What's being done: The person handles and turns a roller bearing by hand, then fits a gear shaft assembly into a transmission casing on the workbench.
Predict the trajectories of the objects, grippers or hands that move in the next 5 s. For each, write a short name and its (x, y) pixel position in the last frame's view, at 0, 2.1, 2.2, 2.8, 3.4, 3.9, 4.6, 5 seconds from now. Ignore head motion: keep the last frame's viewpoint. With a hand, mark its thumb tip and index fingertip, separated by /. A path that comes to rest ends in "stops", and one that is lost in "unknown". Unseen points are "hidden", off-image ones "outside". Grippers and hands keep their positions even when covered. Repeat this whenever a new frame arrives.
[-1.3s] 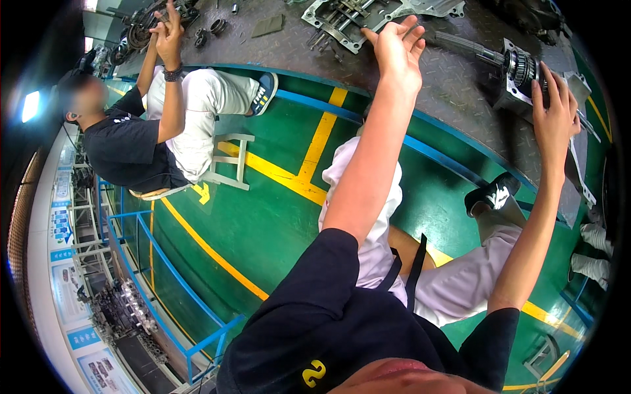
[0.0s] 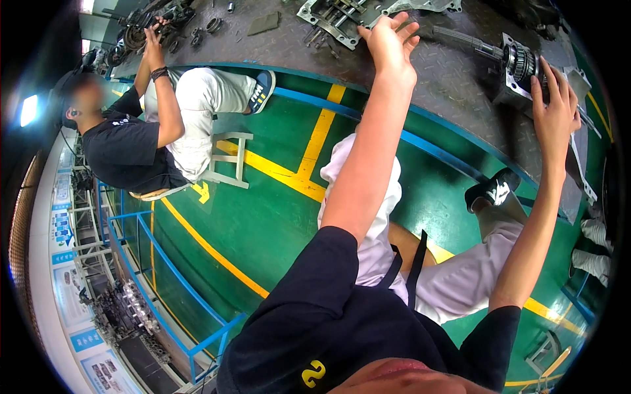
left hand: (392, 23)/(391, 18) (396, 23)/(403, 19) (395, 22)/(402, 18) (390, 19)/(398, 16) (399, 21)/(405, 20) (399, 18)/(390, 5) (349, 50)/(333, 60) (357, 55)/(350, 61)

